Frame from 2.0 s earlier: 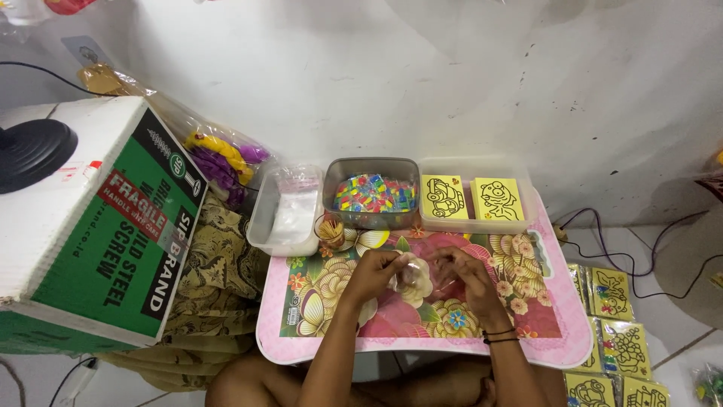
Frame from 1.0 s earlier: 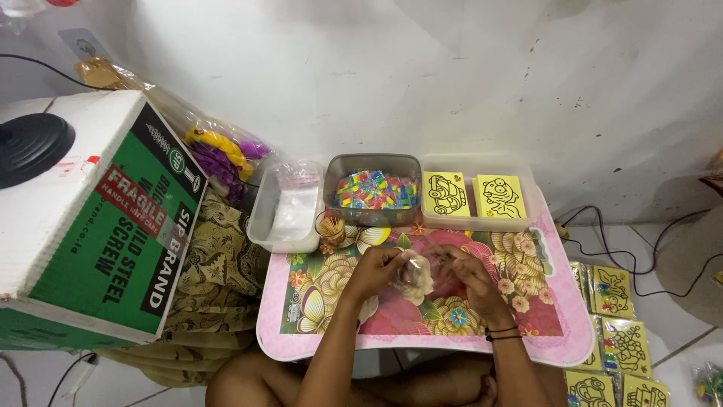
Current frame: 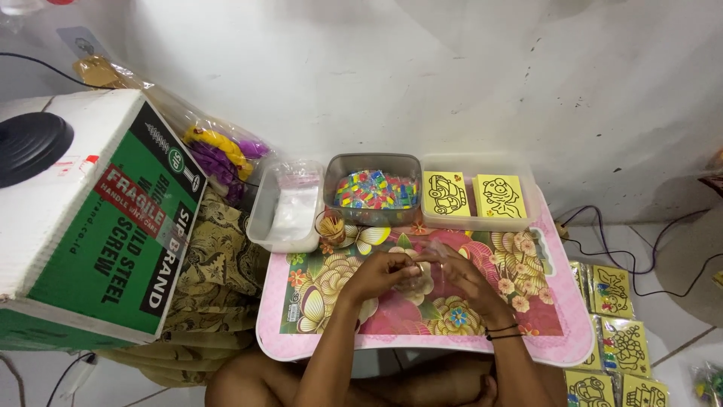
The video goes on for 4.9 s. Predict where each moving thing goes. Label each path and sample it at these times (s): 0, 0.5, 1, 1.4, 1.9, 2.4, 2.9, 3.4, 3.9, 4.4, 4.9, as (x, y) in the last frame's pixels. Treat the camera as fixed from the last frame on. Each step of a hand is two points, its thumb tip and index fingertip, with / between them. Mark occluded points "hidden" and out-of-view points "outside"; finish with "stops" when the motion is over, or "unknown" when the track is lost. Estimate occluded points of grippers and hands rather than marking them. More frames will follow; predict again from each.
yellow car picture card: (446, 193) (446, 193) (446, 193) (446, 193) (446, 193) (446, 193) (451, 189) (503, 221) (482, 249) (471, 261) (467, 264)
right hand: (439, 263)/(419, 260) (450, 271)/(435, 295) (437, 268)/(427, 258) (455, 257)/(440, 271) (473, 245)/(463, 229) (469, 194)/(476, 196) (459, 202)/(473, 199) (526, 218)/(535, 204) (500, 251)/(511, 229) (487, 257)/(504, 228) (484, 259)/(498, 229)

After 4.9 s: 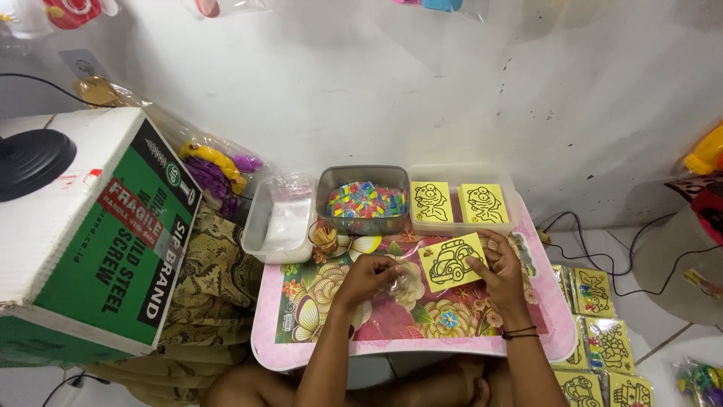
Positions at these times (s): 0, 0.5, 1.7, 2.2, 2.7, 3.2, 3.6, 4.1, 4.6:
clear plastic bag: (406, 285) (406, 286) (401, 292) (401, 294) (400, 296) stops
yellow car picture card: (453, 262) (447, 266) (437, 267) (435, 270) (433, 270) stops
right hand: (469, 259)/(481, 229) (462, 262)/(472, 232) (456, 264)/(462, 243) (452, 267)/(459, 246) (448, 271)/(454, 246) (444, 274)/(449, 249) (445, 273)/(449, 249) stops

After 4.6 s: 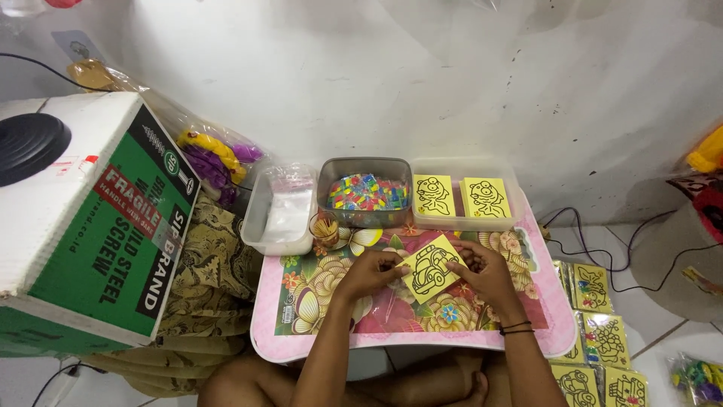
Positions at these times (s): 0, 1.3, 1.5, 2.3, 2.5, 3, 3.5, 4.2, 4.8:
clear plastic bag: (399, 296) (410, 292) (414, 285) (430, 252) (428, 251) (424, 256) (422, 262) (425, 251) (406, 254)
yellow car picture card: (432, 269) (414, 291) (417, 284) (425, 252) (423, 251) (412, 256) (412, 261) (406, 251) (401, 254)
left hand: (404, 272)/(402, 276) (407, 272)/(406, 272) (403, 259)/(405, 266) (400, 256)/(397, 245) (397, 253)/(394, 242) (396, 254)/(399, 242) (393, 254)/(399, 240) (389, 251)/(394, 241) (386, 252)/(385, 231)
right hand: (450, 266)/(453, 244) (439, 282)/(435, 266) (447, 274)/(442, 262) (461, 257)/(457, 242) (459, 259)/(456, 244) (451, 272)/(449, 253) (454, 271)/(452, 249) (482, 246)/(476, 257) (423, 223)/(420, 216)

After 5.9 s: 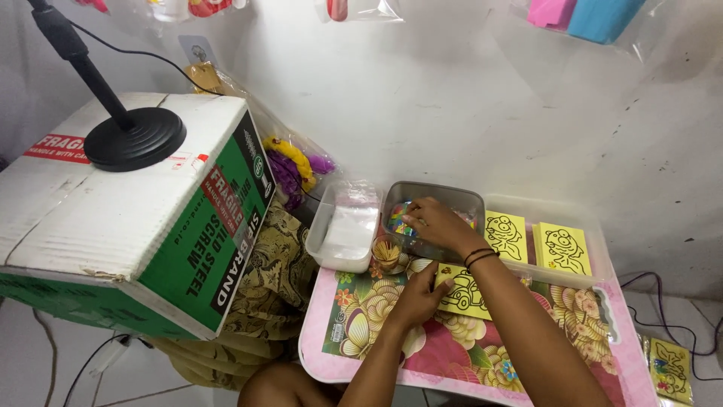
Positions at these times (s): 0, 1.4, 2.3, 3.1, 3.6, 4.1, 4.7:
clear plastic bag: (464, 293) (489, 294) (483, 301) (486, 312) stops
yellow car picture card: (463, 293) (471, 291) (470, 297) (475, 307) stops
strip of colored sand packets: (409, 218) (532, 302) (501, 296) (483, 297) (482, 291) stops
left hand: (443, 284)/(449, 270) (459, 282)/(454, 257) (453, 286)/(457, 268) (469, 297)/(468, 288) (467, 290)/(461, 288) (464, 292)/(461, 289) (462, 296)/(462, 292)
right hand: (408, 217)/(410, 230) (537, 310)/(560, 267) (510, 300)/(532, 265) (481, 299)/(495, 299) (490, 299)/(489, 292) (489, 294)/(493, 300) (490, 301)/(488, 293)

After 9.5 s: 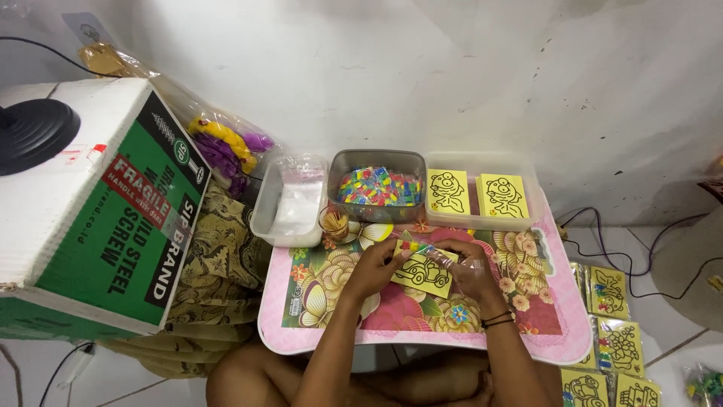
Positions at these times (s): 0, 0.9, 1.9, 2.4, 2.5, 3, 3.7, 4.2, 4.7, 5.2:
clear plastic bag: (432, 267) (431, 267) (420, 245) (404, 261) (395, 261) (420, 241) (423, 242) (421, 241) (392, 259) (409, 250)
yellow car picture card: (425, 269) (423, 269) (408, 246) (400, 261) (393, 260) (408, 246) (408, 248) (405, 249) (394, 257) (400, 251)
strip of colored sand packets: (416, 246) (416, 246) (396, 227) hidden hidden hidden hidden hidden hidden (389, 231)
thin wooden stick: hidden hidden hidden hidden hidden hidden hidden hidden (320, 210) (455, 220)
left hand: (406, 253)/(407, 259) (405, 252)/(410, 256) (387, 234)/(394, 234) (379, 243)/(388, 239) (375, 242)/(384, 235) (375, 246)/(379, 231) (376, 247)/(377, 221) (374, 248)/(384, 227) (377, 241)/(382, 248) (381, 238)/(389, 239)
right hand: (433, 257)/(431, 247) (436, 252)/(432, 248) (504, 228)/(504, 223) (360, 219)/(345, 208) (343, 232)/(327, 211) (344, 232)/(334, 225) (341, 228)/(333, 224) (336, 222)/(333, 219) (330, 208)/(326, 207) (479, 228)/(481, 223)

